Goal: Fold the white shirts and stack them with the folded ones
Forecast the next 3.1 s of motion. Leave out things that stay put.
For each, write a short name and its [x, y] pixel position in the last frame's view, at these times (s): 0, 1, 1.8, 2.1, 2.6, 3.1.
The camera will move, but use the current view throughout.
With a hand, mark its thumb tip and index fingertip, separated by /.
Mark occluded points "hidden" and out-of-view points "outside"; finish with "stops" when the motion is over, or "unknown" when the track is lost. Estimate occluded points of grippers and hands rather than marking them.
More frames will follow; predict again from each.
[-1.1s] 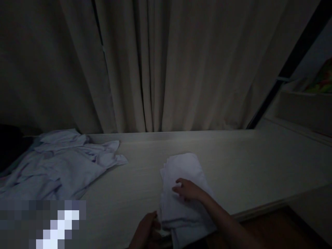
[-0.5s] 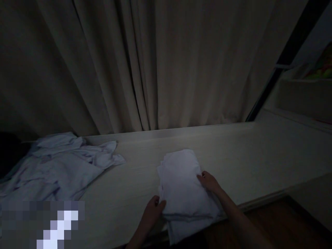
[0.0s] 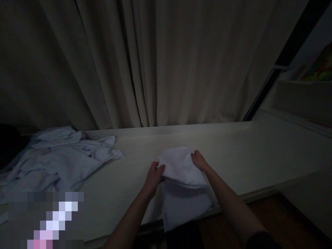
folded white shirt: [183, 180] [184, 177] [184, 177] [183, 177] [184, 177] [184, 172]
left hand: [165, 164]/[164, 165] [170, 212]/[180, 198] [177, 200]/[177, 194] [175, 212]/[181, 199] [179, 218]/[180, 198] [173, 199]/[179, 189]
right hand: [192, 153]/[192, 154] [214, 205]/[212, 204] [215, 200]/[212, 197] [212, 205]/[210, 198] [213, 204]/[210, 201] [213, 198]/[212, 199]

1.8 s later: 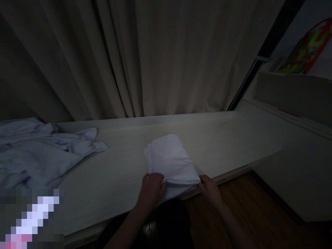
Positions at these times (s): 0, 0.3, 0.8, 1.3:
left hand: [164, 185]/[164, 180] [163, 196]/[168, 184] [167, 201]/[167, 183] [161, 184]/[167, 175]

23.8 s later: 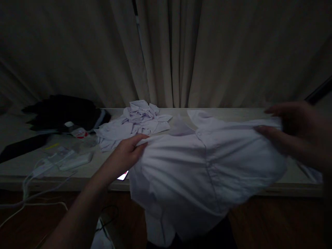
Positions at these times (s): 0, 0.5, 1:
white collared shirt: [205, 173] [210, 154] [213, 142]

